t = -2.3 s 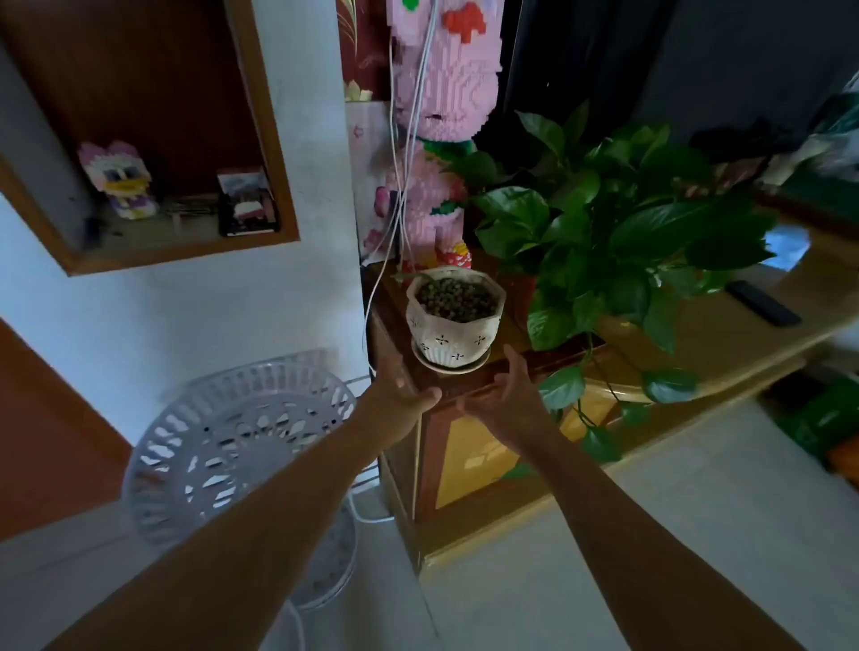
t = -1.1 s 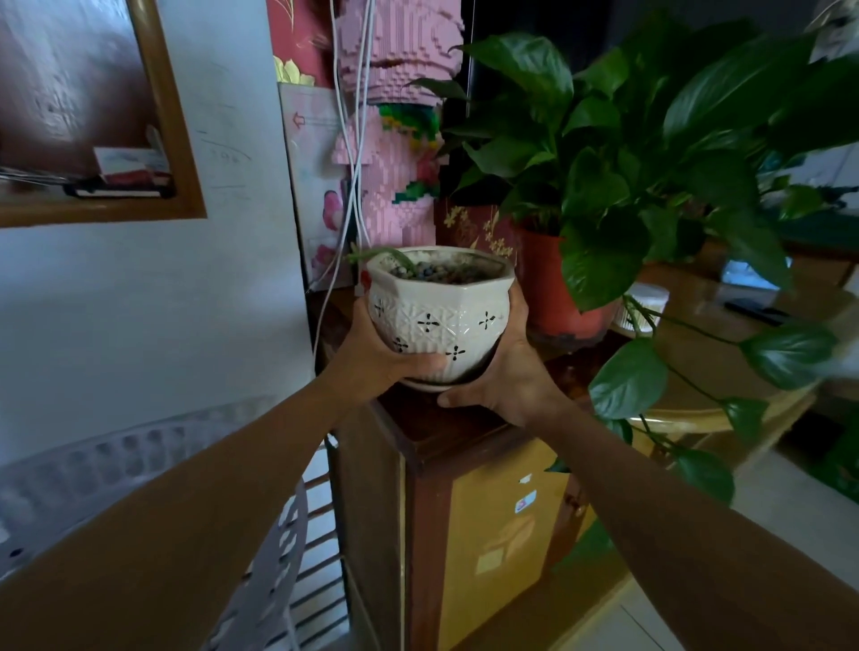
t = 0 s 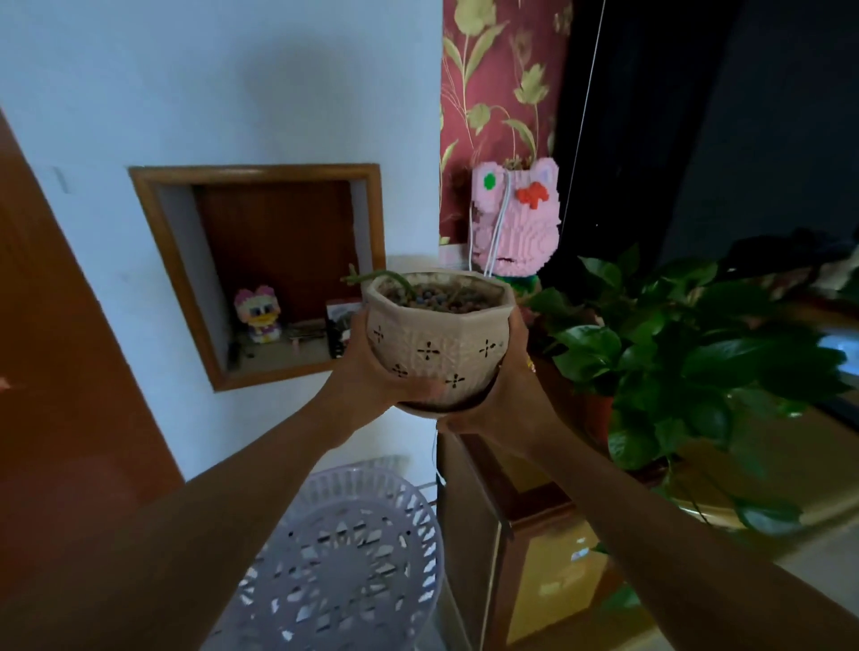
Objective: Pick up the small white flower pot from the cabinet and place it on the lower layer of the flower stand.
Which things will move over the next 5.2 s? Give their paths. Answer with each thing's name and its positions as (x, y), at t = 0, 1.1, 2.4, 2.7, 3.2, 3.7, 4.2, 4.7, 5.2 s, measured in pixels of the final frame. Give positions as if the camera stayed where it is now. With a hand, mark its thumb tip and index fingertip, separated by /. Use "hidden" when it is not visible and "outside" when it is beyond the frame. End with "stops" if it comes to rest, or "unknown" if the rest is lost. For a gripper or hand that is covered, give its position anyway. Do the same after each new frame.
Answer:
small white ceramic flower pot: (438, 338) (500, 523) outside outside outside outside outside outside outside
left hand: (440, 398)/(396, 303) (545, 626)/(419, 483) outside outside outside outside outside outside outside
right hand: (436, 419)/(504, 295) outside/(536, 420) outside outside outside/(452, 649) outside/(407, 649) outside/(390, 629) outside/(381, 629) outside/(381, 626)

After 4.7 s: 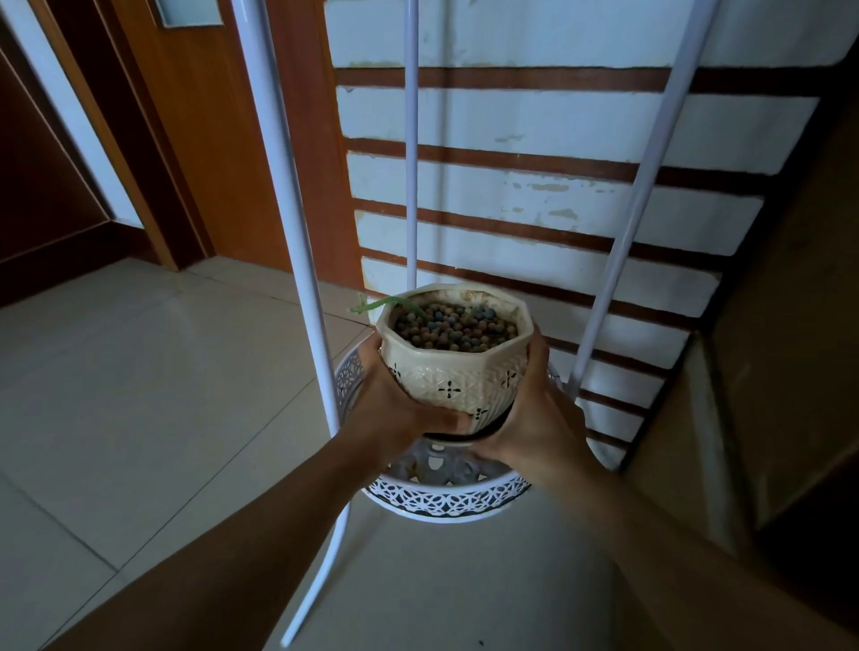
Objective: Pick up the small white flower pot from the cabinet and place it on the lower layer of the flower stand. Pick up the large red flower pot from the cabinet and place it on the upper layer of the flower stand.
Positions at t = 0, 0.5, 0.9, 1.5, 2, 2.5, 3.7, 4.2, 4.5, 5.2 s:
small white ceramic flower pot: (454, 360) (452, 368) (453, 371) (456, 376) (456, 380) (450, 372) (451, 369) (414, 320) stops
left hand: (467, 430)/(412, 328) (465, 432)/(410, 345) (460, 433)/(407, 344) (459, 449)/(411, 341) (429, 370)/(411, 344) (419, 361)/(407, 328) (417, 352)/(394, 339) (456, 324)/(392, 343) (501, 137)/(411, 232) unknown
right hand: (431, 447)/(519, 307) (446, 443)/(521, 316) (449, 436)/(510, 330) (463, 450)/(521, 347) (497, 356)/(493, 348) (485, 353)/(498, 344) (479, 350)/(505, 345) (523, 331)/(573, 343) (638, 181)/(664, 252) unknown

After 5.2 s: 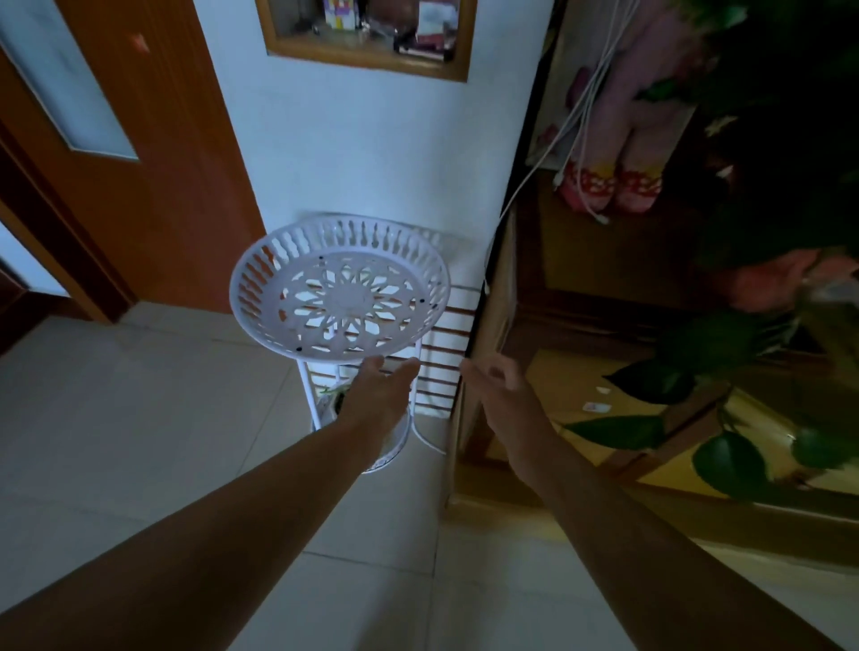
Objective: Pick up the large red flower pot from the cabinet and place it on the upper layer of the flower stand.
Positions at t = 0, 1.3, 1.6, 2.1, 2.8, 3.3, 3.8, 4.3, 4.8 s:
large red pot with leafy plant: (772, 282) (772, 282) (772, 282) (772, 282) (772, 282) (772, 282) (811, 241) (802, 225) (805, 42)
left hand: (415, 353)/(391, 352) (443, 17)/(432, 52) (510, 36)/(496, 64) (561, 105)/(572, 112) (651, 194)/(689, 166) (710, 239)/(752, 193) (726, 238)/(809, 203) (717, 226)/(795, 178) (670, 20)/outside
right hand: (462, 357)/(483, 351) (503, 11)/(491, 28) (557, 42)/(607, 86) (595, 99)/(646, 157) (615, 203)/(708, 201) (657, 240)/(820, 219) (695, 266)/outside (684, 254)/outside (635, 91)/outside

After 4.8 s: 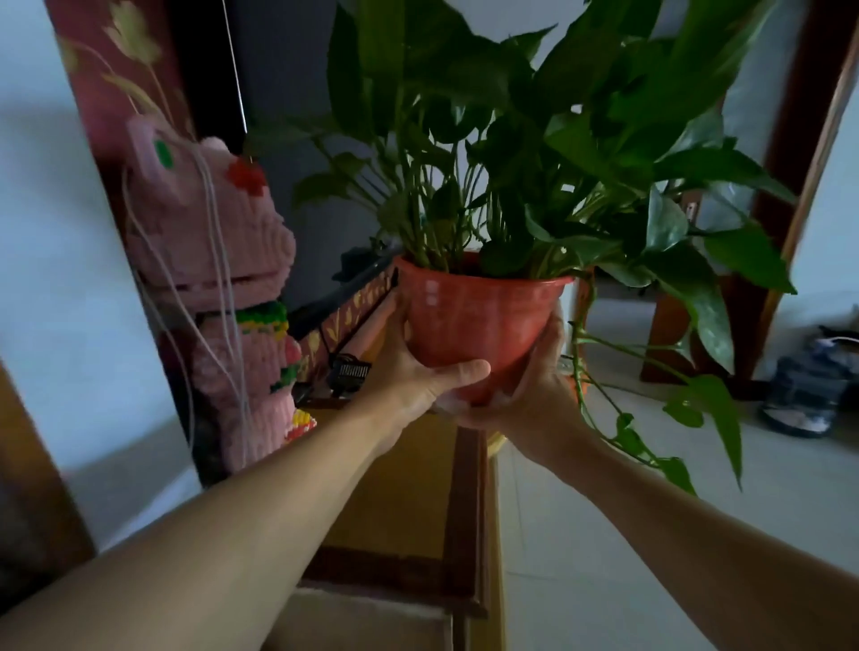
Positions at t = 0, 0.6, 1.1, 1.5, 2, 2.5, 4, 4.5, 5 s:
large red pot with leafy plant: (479, 332) outside hidden hidden hidden hidden outside outside outside
right hand: (437, 409)/(541, 292) (722, 456)/outside unknown

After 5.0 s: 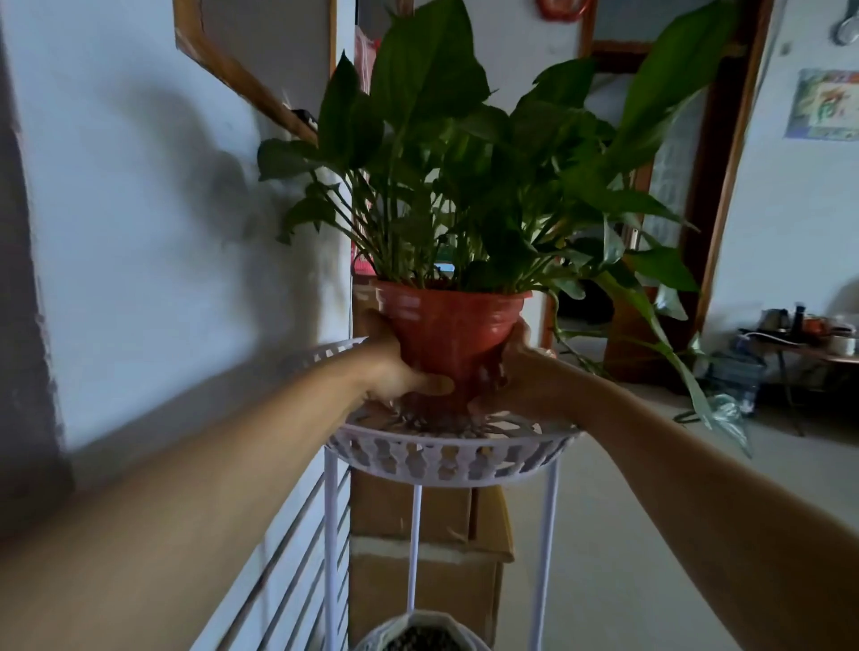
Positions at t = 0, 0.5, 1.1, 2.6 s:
left hand: (454, 388)/(413, 340) (426, 391)/(366, 284) (413, 390)/(384, 277) (470, 376)/(408, 270)
right hand: (467, 406)/(514, 311) (488, 380)/(511, 303) (501, 382)/(516, 286) (466, 389)/(523, 314)

